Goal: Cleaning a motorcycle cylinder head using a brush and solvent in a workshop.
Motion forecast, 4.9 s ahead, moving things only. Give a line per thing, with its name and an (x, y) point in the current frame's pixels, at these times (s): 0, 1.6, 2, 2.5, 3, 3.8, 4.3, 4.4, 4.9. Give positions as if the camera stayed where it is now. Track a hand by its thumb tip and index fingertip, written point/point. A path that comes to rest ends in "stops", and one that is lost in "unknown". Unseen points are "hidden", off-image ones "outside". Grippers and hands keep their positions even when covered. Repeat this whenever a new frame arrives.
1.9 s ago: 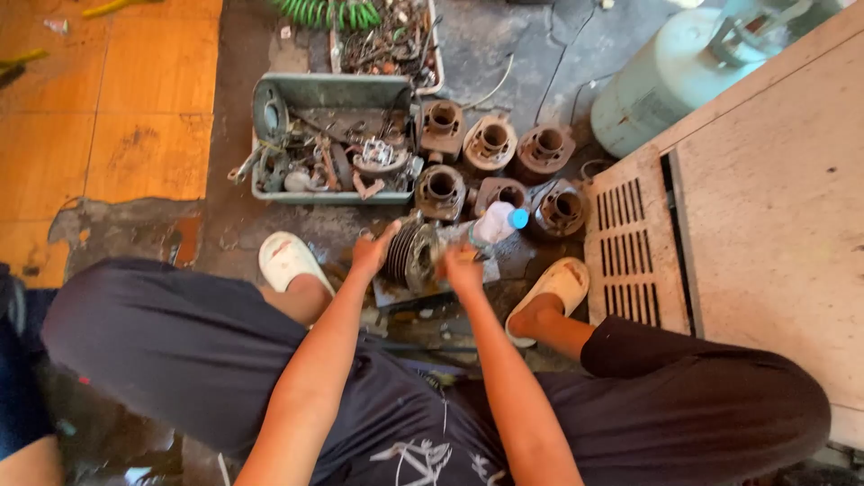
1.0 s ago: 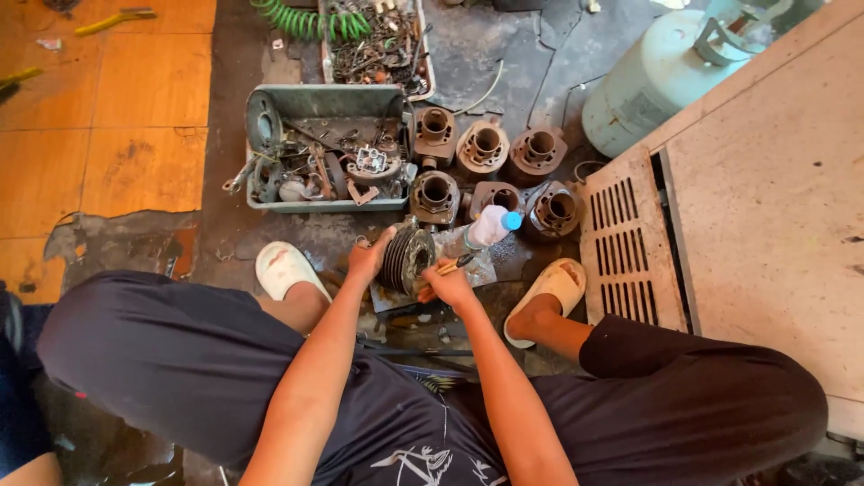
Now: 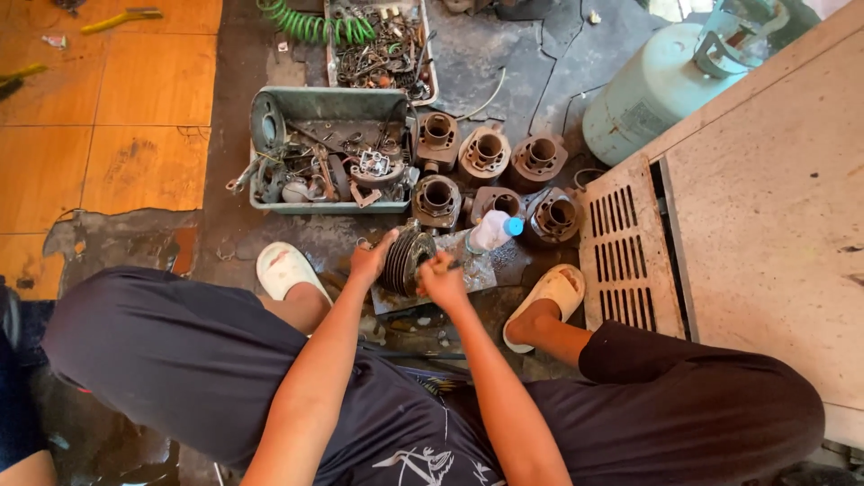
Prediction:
wooden-handled brush: (443, 267) (454, 278) (443, 266) (453, 251) (450, 259) (448, 274) (460, 266) stops
right hand: (424, 266)/(426, 270) (443, 262)/(451, 263) (427, 269)/(428, 271) (431, 251)/(427, 260) (431, 258)/(428, 262) (431, 274)/(436, 276) (442, 259)/(443, 266) stops

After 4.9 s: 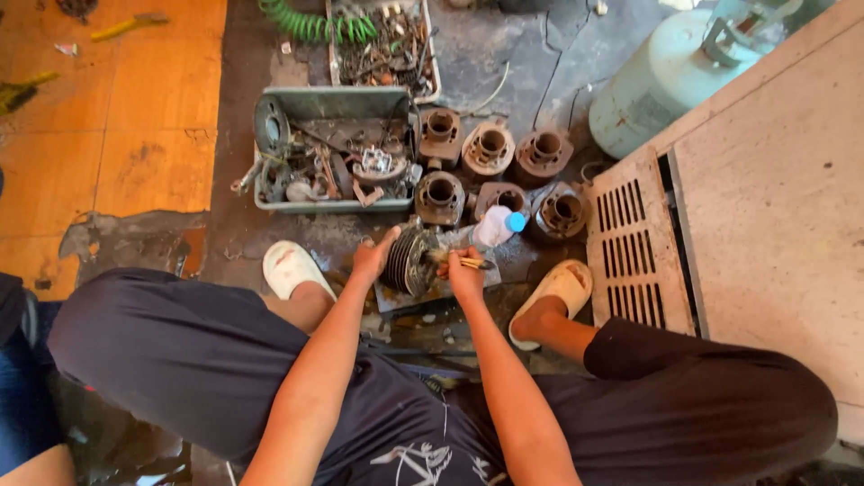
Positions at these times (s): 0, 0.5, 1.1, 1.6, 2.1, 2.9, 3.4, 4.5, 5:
wooden-handled brush: (462, 261) (457, 263) (441, 251) (455, 247) (451, 245) (459, 264) (449, 257) (454, 243) (456, 250)
left hand: (396, 231)/(372, 243) (396, 230)/(372, 242) (395, 228)/(371, 241) (395, 230)/(372, 242) (397, 229)/(373, 242) (396, 231)/(372, 243) (396, 231)/(373, 244) (425, 233)/(396, 242) (426, 237)/(400, 244)
right hand: (451, 254)/(452, 259) (445, 249)/(455, 251) (432, 238)/(430, 242) (436, 239)/(436, 242) (431, 242)/(435, 244) (440, 257)/(455, 254) (434, 251)/(432, 254) (445, 236)/(447, 242) (448, 249)/(446, 252)

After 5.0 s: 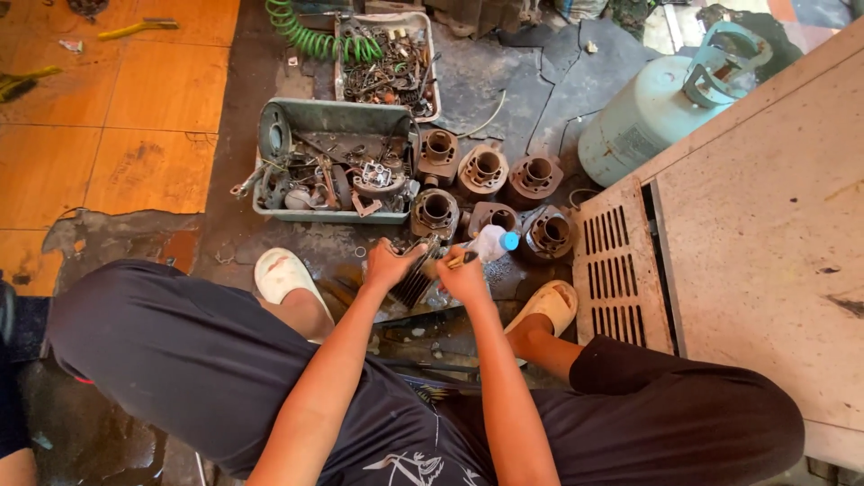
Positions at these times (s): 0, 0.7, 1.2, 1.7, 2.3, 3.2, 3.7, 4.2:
wooden-handled brush: (452, 262) (439, 266) (424, 283) (419, 294) (467, 267) (459, 270) (398, 315) (455, 268)
right hand: (445, 261)/(442, 264) (427, 267)/(431, 274) (415, 287)/(415, 282) (407, 292)/(410, 295) (454, 259)/(456, 264) (452, 261)/(454, 269) (397, 304)/(398, 300) (436, 259)/(443, 265)

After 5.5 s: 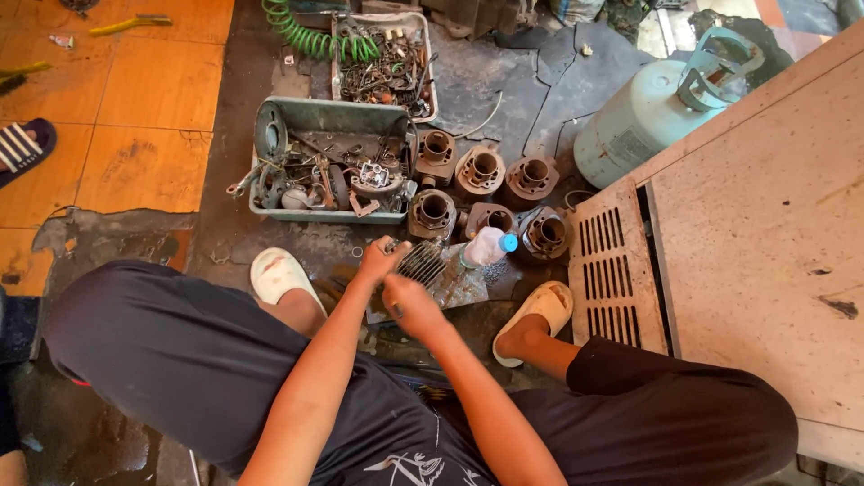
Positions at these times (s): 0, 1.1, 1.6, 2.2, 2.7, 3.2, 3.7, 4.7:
finned metal engine cylinder: (417, 265) (408, 275) (410, 277) (406, 281) (407, 277) (418, 268) stops
wooden-handled brush: (397, 302) (440, 247) (439, 237) (422, 257) (420, 261) (405, 280) (410, 288) (394, 312)
right hand: (392, 303)/(393, 304) (435, 239)/(438, 244) (432, 234)/(437, 236) (405, 266)/(407, 262) (414, 263)/(422, 265) (393, 269)/(397, 277) (403, 282)/(406, 280) (392, 303)/(390, 304)

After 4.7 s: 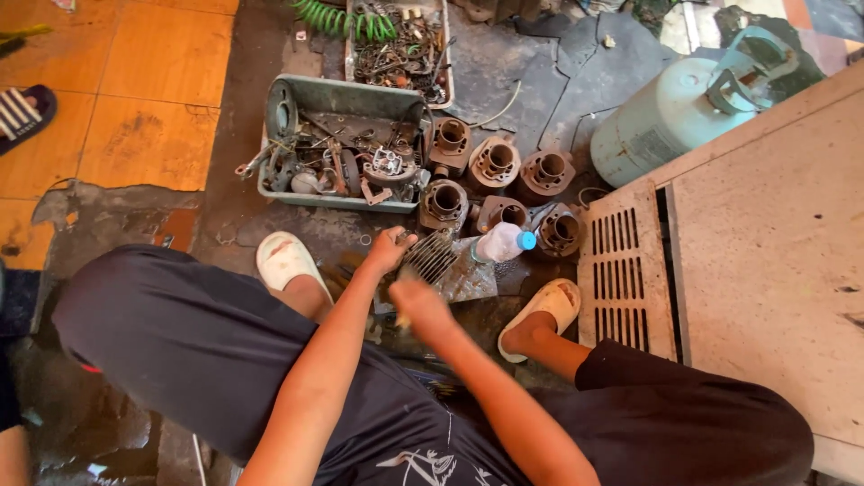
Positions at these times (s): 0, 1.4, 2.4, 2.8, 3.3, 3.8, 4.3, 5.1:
finned metal engine cylinder: (427, 259) (421, 253) (413, 266) (413, 265) (406, 257) stops
wooden-handled brush: (405, 305) (410, 293) (454, 271) (475, 268) (461, 261) (459, 271) (456, 264) (455, 256)
left hand: (414, 238)/(408, 240) (410, 235)/(403, 237) (410, 239)/(403, 241) (404, 234)/(395, 237) (395, 229)/(387, 230) (388, 224)/(378, 227) (400, 222)/(379, 230) (401, 221)/(380, 229)
right hand: (403, 296)/(401, 298) (406, 297)/(414, 294) (439, 261)/(447, 269) (467, 250)/(464, 258) (456, 244)/(455, 250) (452, 254)/(450, 261) (442, 251)/(441, 258) (443, 242)/(434, 250)

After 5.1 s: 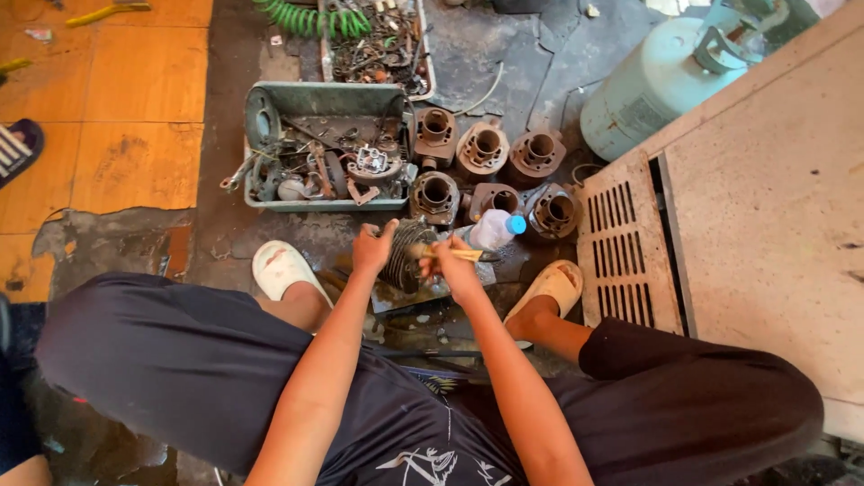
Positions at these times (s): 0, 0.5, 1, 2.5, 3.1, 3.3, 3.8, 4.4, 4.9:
finned metal engine cylinder: (406, 255) (414, 252) (412, 257) (417, 270) (413, 287) stops
wooden-handled brush: (455, 254) (443, 265) (445, 266) (471, 249) (456, 257) (453, 261) (446, 258) (384, 323) hidden
left hand: (398, 222)/(379, 233) (403, 223)/(379, 228) (402, 223)/(379, 230) (434, 257)/(425, 251) (420, 274)/(414, 271) (408, 285)/(397, 276) (409, 279)/(397, 274) (381, 229)/(374, 239) (354, 245)/(368, 250)
right hand: (441, 241)/(433, 249) (437, 251)/(437, 262) (429, 252)/(432, 260) (457, 246)/(461, 250) (443, 259)/(447, 263) (444, 261)/(451, 264) (439, 269)/(449, 271) (397, 315)/(387, 302) (380, 263)/(388, 252)

